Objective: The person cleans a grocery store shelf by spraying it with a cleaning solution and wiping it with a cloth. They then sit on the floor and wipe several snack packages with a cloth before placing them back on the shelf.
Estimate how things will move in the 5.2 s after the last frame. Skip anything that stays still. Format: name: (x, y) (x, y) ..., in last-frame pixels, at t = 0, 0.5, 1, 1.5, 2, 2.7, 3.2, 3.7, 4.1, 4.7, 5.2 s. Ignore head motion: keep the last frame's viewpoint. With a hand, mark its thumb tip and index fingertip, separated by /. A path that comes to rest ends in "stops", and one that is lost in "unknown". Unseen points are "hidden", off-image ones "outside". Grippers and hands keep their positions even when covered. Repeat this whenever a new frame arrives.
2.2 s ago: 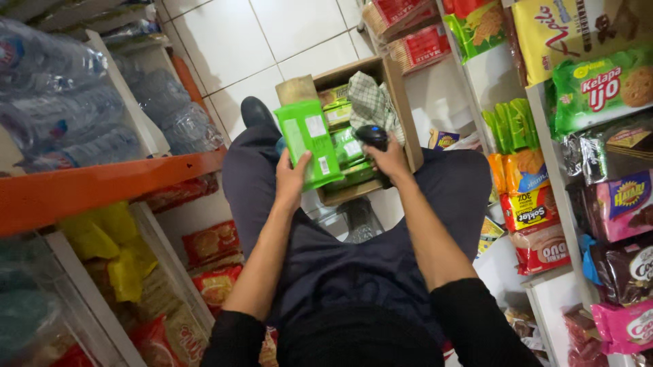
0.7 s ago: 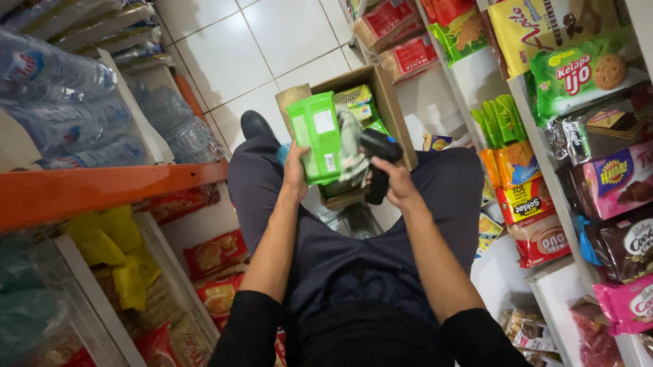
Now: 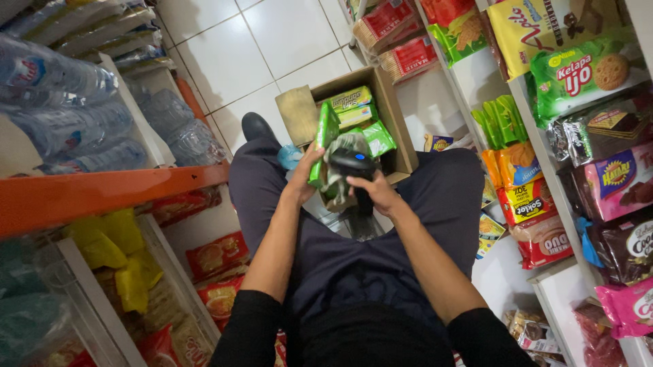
green wafer packet: (323, 145) (332, 129) (349, 134) (454, 5) hidden hidden hidden hidden hidden hidden hidden
checkered cloth: (342, 171) (376, 115) (376, 115) (376, 115) (376, 115) (376, 115) (376, 115) (376, 115) (376, 115) (376, 115) (367, 104)
black barcode scanner: (354, 171) (376, 141) (399, 152) (507, 97) outside outside outside (426, 112) (401, 158) (398, 155) (403, 150)
left hand: (322, 147)/(328, 133) (326, 130)/(331, 128) (344, 138)/(345, 123) (405, 83)/(400, 11) outside unknown
right hand: (346, 179)/(344, 170) (361, 141)/(365, 134) (373, 163)/(380, 145) (457, 112)/(487, 75) outside outside outside (406, 106)/(408, 96) (387, 145)/(385, 144) (387, 147)/(384, 147) (390, 139)/(387, 139)

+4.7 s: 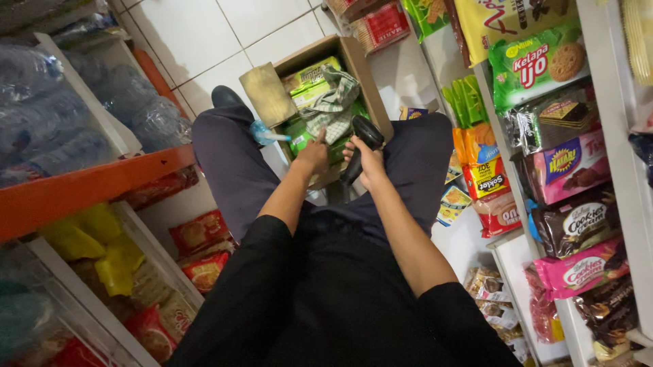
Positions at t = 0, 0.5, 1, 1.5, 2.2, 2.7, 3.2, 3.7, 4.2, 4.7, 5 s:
checkered cloth: (331, 104) (326, 97) (316, 166) (318, 187) (325, 153) (315, 182) (323, 174) (313, 172) (306, 162) (325, 137) (366, 93)
black barcode scanner: (363, 141) (366, 137) (355, 147) (354, 155) (373, 126) (345, 153) (364, 145) (354, 149) (358, 147) (366, 133) (403, 102)
left hand: (327, 164)/(329, 152) (322, 114)/(321, 110) (305, 140)/(307, 122) (323, 160)/(316, 126) (311, 141)/(311, 144) (315, 150)/(314, 155) (309, 148)/(309, 156) (313, 160)/(310, 146) (268, 134)/(296, 122) (318, 141)/(320, 125) (318, 120)/(311, 107)
right hand: (352, 133)/(350, 132) (353, 128)/(351, 126) (336, 150)/(341, 136) (328, 166)/(341, 151) (350, 144)/(356, 138) (327, 169)/(329, 154) (336, 154)/(344, 144) (332, 164)/(336, 146) (343, 166)/(340, 140) (350, 150)/(351, 127) (380, 113)/(388, 91)

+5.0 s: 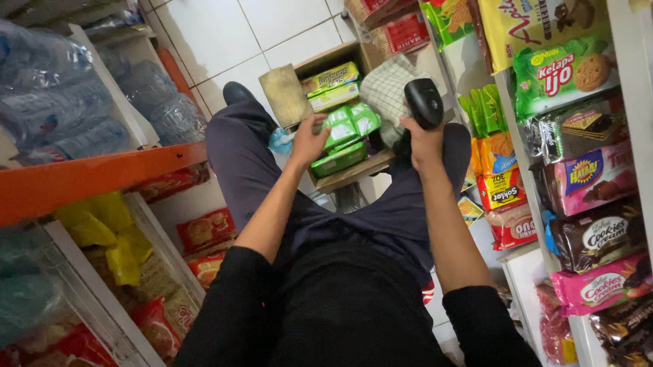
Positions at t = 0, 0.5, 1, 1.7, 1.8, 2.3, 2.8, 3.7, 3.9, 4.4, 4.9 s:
green wafer packet: (345, 125) (345, 125) (329, 117) (344, 102) (335, 104) (303, 114) (313, 117) (324, 139) (327, 147) (319, 152) (321, 132)
checkered cloth: (389, 94) (378, 115) (375, 112) (349, 126) (343, 129) (319, 128) (324, 123) (347, 141) (369, 134) (349, 164) (348, 184)
black barcode scanner: (422, 107) (411, 126) (409, 127) (376, 133) (368, 135) (352, 91) (327, 69) stops
left hand: (336, 122)/(329, 108) (340, 157)/(351, 141) (336, 145)/(342, 126) (347, 114)/(346, 113) (343, 120)/(340, 118) (307, 117)/(306, 131) (309, 117)/(317, 132) (308, 145)/(302, 120) (311, 142)/(310, 121) (320, 135)/(338, 139) (315, 115)/(331, 113)
right hand: (399, 117)/(409, 95) (393, 130)/(401, 119) (391, 130)/(395, 116) (362, 131)/(361, 118) (353, 133)/(355, 118) (334, 89)/(346, 79) (324, 157)/(330, 116) (361, 155)/(363, 125) (373, 142)/(375, 124) (355, 158)/(365, 141) (357, 189)/(365, 168)

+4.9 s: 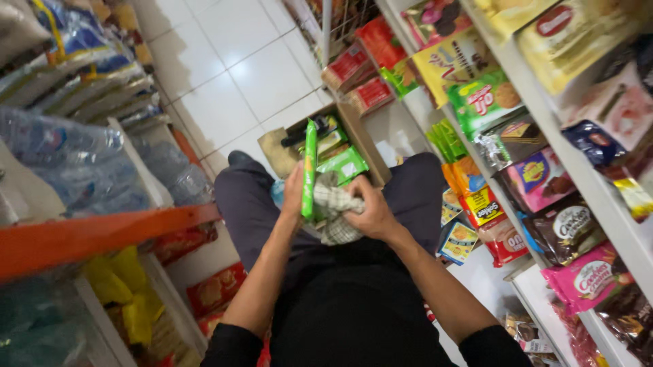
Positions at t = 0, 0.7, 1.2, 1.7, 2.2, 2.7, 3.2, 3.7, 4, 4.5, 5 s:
green wafer packet: (309, 169) (423, 9) outside outside outside hidden hidden hidden hidden hidden hidden
green wafer packet: (344, 165) (344, 165) (344, 165) (344, 165) (344, 165) (344, 165) (344, 165) (344, 165) (340, 156) (335, 157) (315, 171)
checkered cloth: (336, 207) (422, 154) (479, 48) outside outside (357, 146) (335, 209) (351, 199) (348, 199) (351, 190) (324, 185)
left hand: (304, 158)/(317, 156) (394, 32)/outside outside outside outside (348, 138)/(342, 112) (331, 185)/(328, 182) (334, 178)/(324, 157) (334, 177)/(324, 155) (338, 174)/(333, 161) (315, 199)/(312, 179)
right hand: (344, 210)/(348, 192) (425, 102)/(429, 83) outside outside outside (366, 108)/(366, 101) (339, 201)/(343, 187) (356, 191)/(363, 187) (354, 191)/(361, 186) (359, 183)/(367, 173) (322, 212)/(317, 185)

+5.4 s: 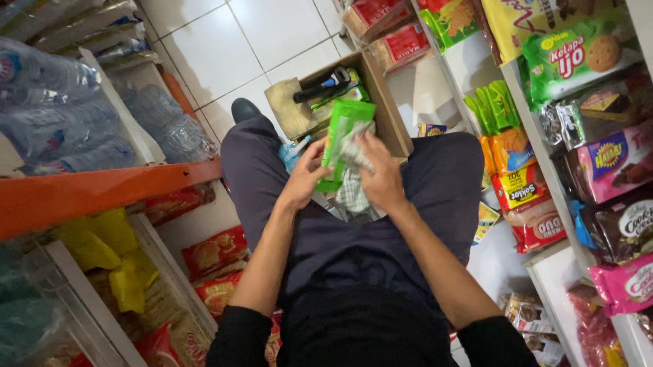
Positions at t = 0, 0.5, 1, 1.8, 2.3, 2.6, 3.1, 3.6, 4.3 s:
green wafer packet: (343, 145) (328, 126) (329, 128) (343, 117) (328, 106) (295, 115) (266, 109) (256, 92) (270, 93)
checkered cloth: (355, 171) (348, 150) (338, 178) (385, 115) (383, 111) (387, 107) stops
black barcode scanner: (326, 85) (326, 85) (326, 85) (326, 85) (326, 85) (326, 85) (326, 85) (326, 85) (354, 103)
left hand: (334, 170)/(334, 137) (320, 150)/(315, 123) (326, 141)/(322, 122) (331, 143)/(329, 120) (308, 146)/(320, 123) (290, 134)/(304, 127) (275, 135)/(267, 116) (272, 129)/(273, 109) (278, 125)/(276, 104)
right hand: (364, 166)/(357, 136) (351, 177)/(337, 150) (342, 174)/(348, 148) (382, 118)/(410, 85) (375, 131)/(387, 103) (366, 131)/(375, 108) (321, 125)/(329, 105) (279, 98)/(283, 67) (342, 119)/(341, 109)

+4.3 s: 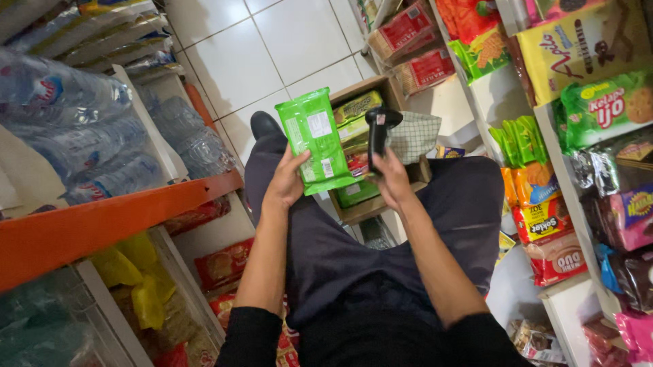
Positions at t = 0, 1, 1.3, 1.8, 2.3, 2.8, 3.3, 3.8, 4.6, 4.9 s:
green wafer packet: (315, 141) (312, 145) (315, 144) (316, 145) (358, 168) (426, 165) outside hidden hidden hidden
black barcode scanner: (380, 131) (364, 190) (359, 189) (368, 188) (415, 154) (491, 161) outside outside outside outside
left hand: (307, 154)/(305, 131) (318, 157)/(316, 140) (320, 157)/(316, 139) (321, 156)/(316, 138) (351, 175)/(343, 168) (381, 173)/(368, 159) (609, 67)/outside unknown
right hand: (372, 152)/(370, 140) (350, 212)/(352, 198) (345, 209)/(346, 198) (353, 207)/(354, 191) (398, 164)/(400, 156) (453, 187)/(472, 166) outside unknown

